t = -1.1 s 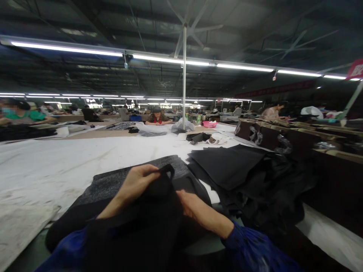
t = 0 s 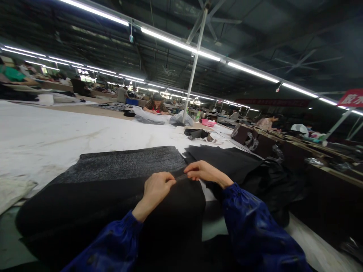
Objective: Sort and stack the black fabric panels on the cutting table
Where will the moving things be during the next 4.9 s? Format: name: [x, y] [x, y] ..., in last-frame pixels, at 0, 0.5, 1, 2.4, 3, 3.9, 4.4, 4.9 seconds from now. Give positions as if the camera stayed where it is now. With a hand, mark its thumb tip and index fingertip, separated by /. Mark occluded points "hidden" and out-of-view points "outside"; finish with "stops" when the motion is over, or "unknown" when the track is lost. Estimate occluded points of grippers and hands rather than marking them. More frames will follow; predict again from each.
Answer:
black fabric panel: [136, 230] [132, 227] [133, 225] [132, 233] [134, 243] [110, 261] [100, 269] [94, 266]
left hand: [173, 179]/[175, 182] [173, 181]/[175, 183] [173, 181]/[175, 183] [172, 184]/[174, 188] [143, 197]/[149, 199] [87, 222]/[105, 217] [73, 237]/[87, 224] outside/[23, 249]
right hand: [187, 176]/[184, 175] [188, 175]/[183, 177] [187, 174]/[183, 176] [187, 182]/[174, 180] [186, 190]/[164, 187] [151, 203]/[137, 203] [139, 208]/[111, 218] [156, 205]/[158, 200]

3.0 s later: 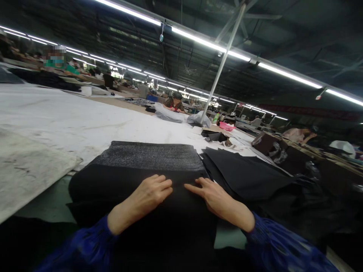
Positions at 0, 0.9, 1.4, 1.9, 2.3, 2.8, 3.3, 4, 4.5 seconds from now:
black fabric panel: [156, 230] [143, 238] [136, 242] [135, 238] [173, 215] [157, 219] [153, 216] [149, 216] [141, 217]
left hand: [167, 190]/[171, 193] [122, 202]/[135, 201] [110, 211]/[121, 203] [63, 221]/[80, 211] [154, 182]/[160, 182] [144, 180]/[150, 182] [133, 180]/[141, 182] [134, 180]/[140, 180] [115, 179]/[120, 183]
right hand: [207, 192]/[185, 185] [175, 197]/[160, 194] [163, 199]/[139, 203] [179, 200]/[180, 196] [225, 164]/[222, 168] [187, 181]/[178, 178] [188, 186]/[170, 178] [169, 184]/[149, 179] [150, 184]/[131, 180]

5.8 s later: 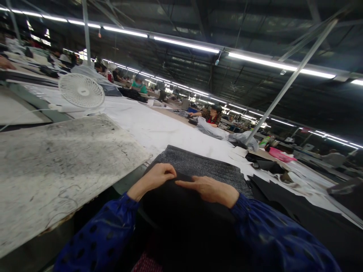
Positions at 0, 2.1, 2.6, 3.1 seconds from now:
black fabric panel: [190, 219] outside outside outside
stack of black panels with gray edges: [201, 168] [201, 168] [201, 168] [208, 185]
left hand: [173, 176]/[176, 178] [187, 179]/[181, 179] [173, 146]/[166, 142] [176, 149]/[173, 146]
right hand: [200, 189]/[176, 182] outside [294, 178]/[287, 176] [242, 174]/[239, 172]

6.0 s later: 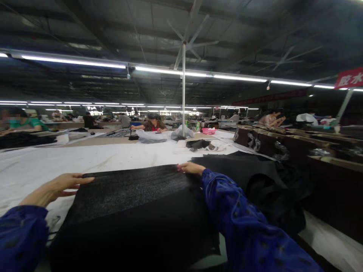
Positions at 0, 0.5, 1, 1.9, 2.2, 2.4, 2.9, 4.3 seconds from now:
stack of black panels with gray edges: [139, 206] [127, 195] stops
right hand: [182, 172]/[176, 169] [192, 188]/[189, 185] [193, 186]/[190, 183] [190, 186]/[190, 180] [190, 187]/[189, 180] [190, 184]/[189, 179] [189, 184]/[189, 177] [192, 177]/[188, 180]

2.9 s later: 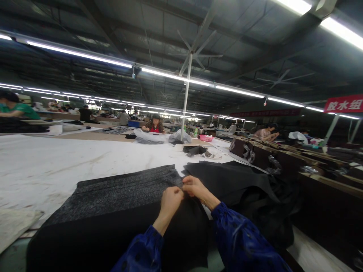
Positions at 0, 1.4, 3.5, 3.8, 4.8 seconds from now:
black fabric panel: [122, 230] [124, 232] [114, 257] [123, 245] [117, 244]
left hand: [179, 192]/[184, 198] [148, 211]/[146, 210] [29, 241]/[32, 238] [108, 212]/[112, 204] [172, 194]/[175, 196]
right hand: [184, 189]/[184, 182] [187, 182]/[183, 185] [179, 202]/[178, 194] [177, 205]/[174, 198] [185, 188]/[181, 190]

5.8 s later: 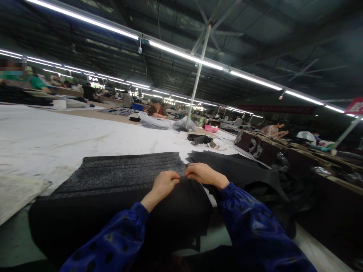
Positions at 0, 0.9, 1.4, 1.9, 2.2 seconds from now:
black fabric panel: [124, 219] [123, 220] [125, 222] [127, 222] [132, 222]
left hand: [178, 180]/[180, 178] [171, 182]/[176, 186] [169, 184]/[174, 188] [142, 186]/[147, 190] [140, 189]/[145, 192]
right hand: [190, 176]/[187, 177] [187, 181]/[186, 183] [194, 177]/[184, 176] [187, 187]/[175, 185] [182, 187]/[166, 185]

